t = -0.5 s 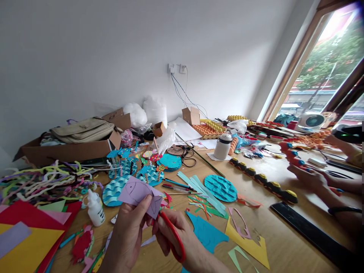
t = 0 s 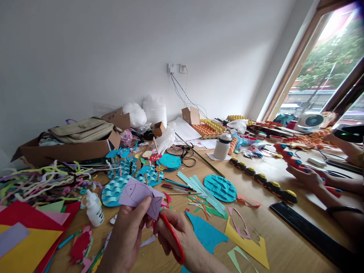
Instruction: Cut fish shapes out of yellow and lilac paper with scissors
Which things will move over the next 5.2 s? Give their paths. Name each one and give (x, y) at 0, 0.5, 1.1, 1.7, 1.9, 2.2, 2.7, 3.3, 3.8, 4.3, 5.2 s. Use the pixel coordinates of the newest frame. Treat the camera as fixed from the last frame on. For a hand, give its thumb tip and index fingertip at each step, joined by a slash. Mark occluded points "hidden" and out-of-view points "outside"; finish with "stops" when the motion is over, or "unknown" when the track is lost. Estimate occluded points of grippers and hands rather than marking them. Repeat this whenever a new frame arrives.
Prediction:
left hand: (155, 196)/(148, 203) (155, 195)/(151, 200) (155, 198)/(151, 202) (154, 197)/(147, 201) (151, 194)/(146, 198) (152, 195)/(147, 201) (152, 195)/(146, 201) (147, 192)/(140, 200) (151, 194)/(144, 202) (155, 197)/(149, 208) (154, 199)/(148, 207)
right hand: (153, 218)/(154, 235) (153, 218)/(157, 235) (156, 221)/(162, 237) (157, 222)/(161, 236) (155, 222)/(161, 236) (156, 224)/(159, 237) (155, 223)/(157, 236) (152, 221)/(155, 240) (153, 220)/(155, 238) (153, 217)/(154, 234) (156, 221)/(161, 236)

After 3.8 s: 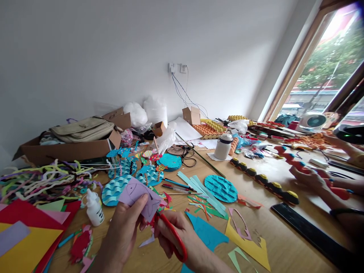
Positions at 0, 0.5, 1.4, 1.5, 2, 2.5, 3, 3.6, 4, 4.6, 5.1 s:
lilac paper with fish drawing: (140, 198) (145, 202) (145, 203) (145, 203) (144, 205) (144, 205) (145, 205) (145, 206) (144, 207) stops
left hand: (151, 194)/(144, 202) (155, 197)/(149, 208) (154, 199)/(148, 207) (154, 198)/(148, 207) (152, 197)/(148, 204) stops
right hand: (153, 220)/(155, 238) (153, 217)/(154, 234) (156, 222)/(161, 236) (156, 221)/(160, 236) (156, 224)/(157, 237) (155, 220)/(162, 236) (156, 221)/(163, 237) (154, 221)/(164, 238) (154, 220)/(163, 238) (154, 220)/(159, 237) (155, 225)/(160, 238)

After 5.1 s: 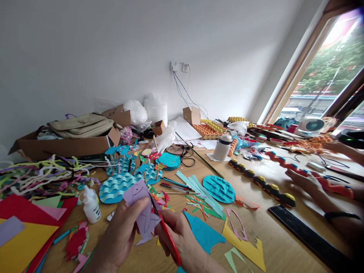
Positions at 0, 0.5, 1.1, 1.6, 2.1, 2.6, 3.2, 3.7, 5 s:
lilac paper with fish drawing: (142, 208) (141, 209) (142, 210) (142, 210) (143, 211) (142, 212) (142, 214) (141, 215) hidden
left hand: (151, 196)/(146, 203) (151, 194)/(145, 199) (152, 195)/(148, 198) (153, 195)/(147, 198) (152, 194)/(148, 197) (151, 194)/(149, 195) stops

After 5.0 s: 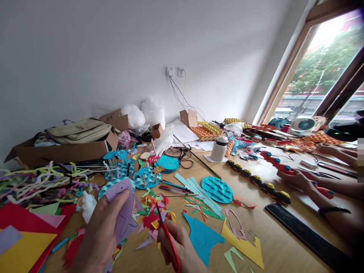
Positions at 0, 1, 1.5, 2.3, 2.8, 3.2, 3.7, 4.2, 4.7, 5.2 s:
lilac paper with fish drawing: hidden (126, 210) (123, 211) (132, 220) (134, 221) (135, 221) (133, 222) stops
red-handled scissors: (167, 235) (167, 236) (156, 231) (159, 226) stops
right hand: (157, 224)/(159, 243) (157, 231)/(166, 249) (147, 229)/(156, 243) (146, 222)/(150, 241) (148, 225)/(152, 240) (146, 224)/(153, 236) (148, 224)/(158, 235) (147, 226)/(152, 240) (144, 225)/(156, 238) (147, 224)/(157, 238)

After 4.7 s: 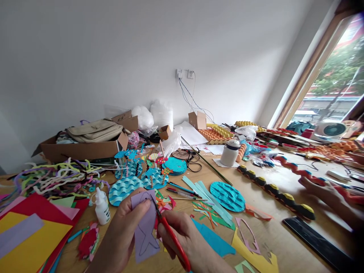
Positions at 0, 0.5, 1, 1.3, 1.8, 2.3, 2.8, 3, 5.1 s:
lilac paper with fish drawing: (145, 224) (145, 225) (143, 224) (142, 225) (143, 227) (142, 227) (143, 228) (142, 228) (122, 225)
red-handled scissors: (168, 230) (168, 230) (168, 230) (168, 230) (167, 230) (168, 231) (168, 232) (168, 232) outside
left hand: (154, 198)/(151, 200) (154, 199)/(151, 199) (153, 198)/(150, 197) (154, 197)/(150, 198) (155, 198)/(153, 200) (155, 197)/(153, 200) (157, 198)/(155, 204) (156, 198)/(154, 203) (133, 196)/(131, 200)
right hand: (155, 226)/(165, 240) (157, 226)/(166, 241) (154, 229)/(168, 241) (156, 230)/(168, 241) (156, 227)/(166, 240) (157, 230)/(168, 241) (157, 228)/(167, 240) (158, 228)/(168, 239) outside

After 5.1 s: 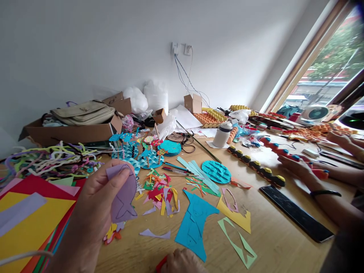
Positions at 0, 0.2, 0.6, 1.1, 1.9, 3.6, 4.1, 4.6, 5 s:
lilac paper with fish drawing: (122, 193) (124, 194) (123, 194) (135, 190) (156, 163) hidden (136, 172) (130, 173) (110, 176)
red-handled scissors: (162, 265) (164, 260) (164, 260) hidden hidden hidden (178, 164) (166, 161) (154, 192)
curved lilac paper scrap: (154, 234) (149, 233) (157, 221) (154, 214) stops
left hand: (130, 169)/(129, 173) (131, 169)/(129, 172) (132, 169)/(129, 173) (148, 171)/(143, 178) (133, 163)/(129, 160) unknown
right hand: (171, 272)/outside (163, 245)/(160, 240) (165, 238)/(162, 237) (158, 181)/(161, 187) (172, 155)/(175, 165) unknown

